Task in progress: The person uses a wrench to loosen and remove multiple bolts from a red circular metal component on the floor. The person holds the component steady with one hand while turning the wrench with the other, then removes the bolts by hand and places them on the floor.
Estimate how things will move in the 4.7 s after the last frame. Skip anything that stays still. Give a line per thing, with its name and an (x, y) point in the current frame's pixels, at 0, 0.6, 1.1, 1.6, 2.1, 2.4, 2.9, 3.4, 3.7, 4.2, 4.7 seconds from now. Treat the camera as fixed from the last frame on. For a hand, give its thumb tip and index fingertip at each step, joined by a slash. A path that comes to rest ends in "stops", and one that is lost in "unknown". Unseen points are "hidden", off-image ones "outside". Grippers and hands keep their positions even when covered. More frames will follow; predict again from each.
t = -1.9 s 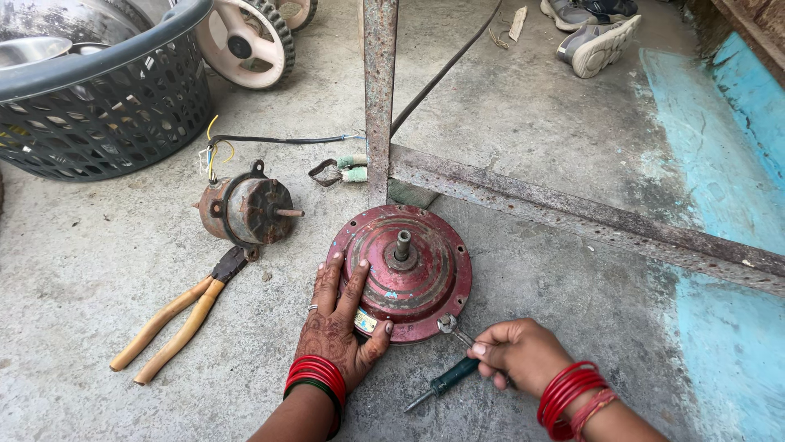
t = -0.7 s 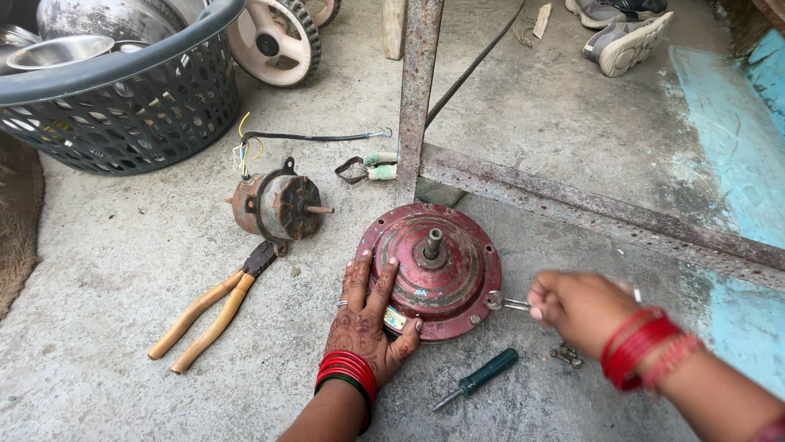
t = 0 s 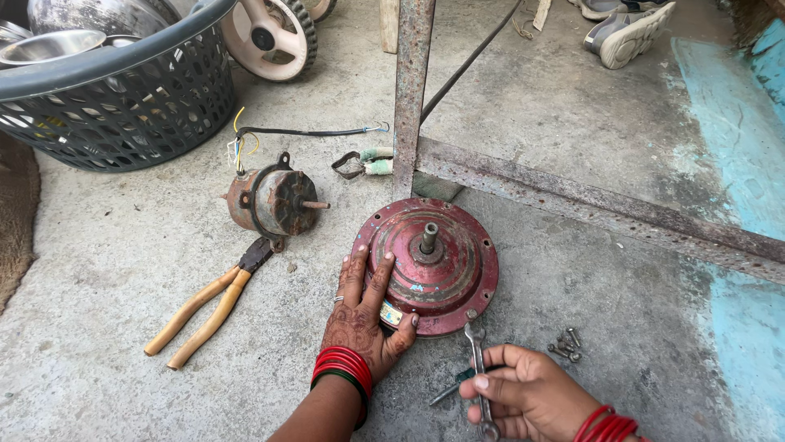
silver open-ended wrench: (481, 381) (473, 365) (491, 353) (504, 315) (496, 298) (495, 296) (528, 290) (519, 351) (504, 338) (494, 348) (478, 363)
left hand: (412, 320)/(387, 257) (420, 323)/(388, 255) (422, 331)/(388, 254) stops
right hand: (477, 373)/(474, 367) (470, 353)/(469, 352) (487, 352)/(486, 357) (507, 317)/(508, 314) (503, 297)/(502, 290) (505, 295)/(504, 287) (534, 293)/(531, 285) (533, 353)/(524, 348) (513, 348)/(507, 338) (485, 361)/(492, 370) (478, 358)/(467, 372)

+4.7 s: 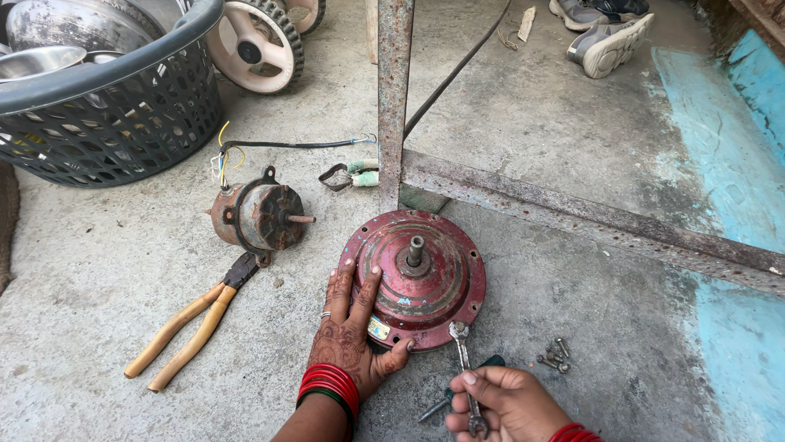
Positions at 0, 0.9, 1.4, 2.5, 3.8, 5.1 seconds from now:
silver open-ended wrench: (467, 376) (454, 376) (483, 322) (480, 382) (432, 363) (428, 356)
right hand: (467, 371)/(457, 385) (450, 374)/(438, 389) (488, 314)/(500, 317) (495, 410)/(482, 404) (421, 367)/(424, 372) (414, 355)/(406, 357)

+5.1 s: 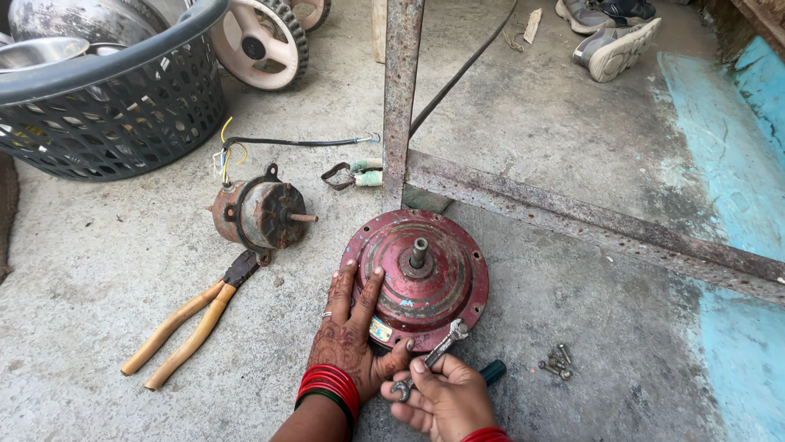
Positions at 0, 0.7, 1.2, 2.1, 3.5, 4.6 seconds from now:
silver open-ended wrench: (429, 360) (464, 376) (493, 364) (518, 314) (441, 372) (499, 340)
right hand: (416, 358)/(407, 360) (456, 391)/(451, 396) (501, 374)/(506, 385) (534, 318)/(528, 310) (434, 377)/(428, 377) (510, 343)/(510, 348)

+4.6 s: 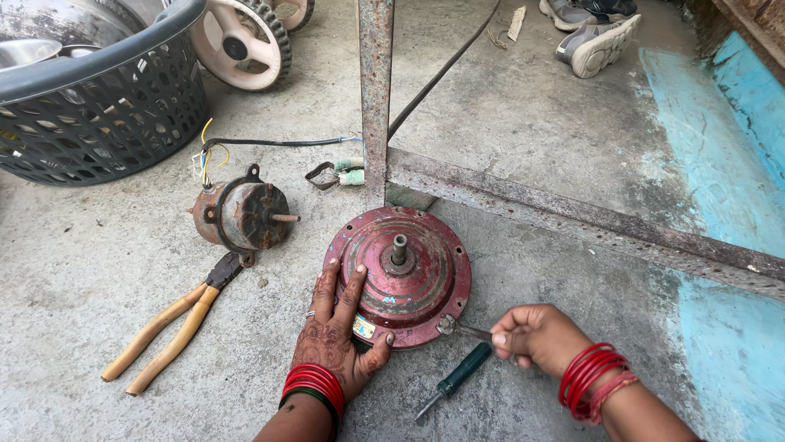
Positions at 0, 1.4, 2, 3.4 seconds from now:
silver open-ended wrench: (483, 335) (512, 363) (475, 374) (442, 373)
right hand: (493, 337)/(494, 343) (526, 376)/(514, 370) (483, 395)/(481, 387) (431, 383)/(430, 385)

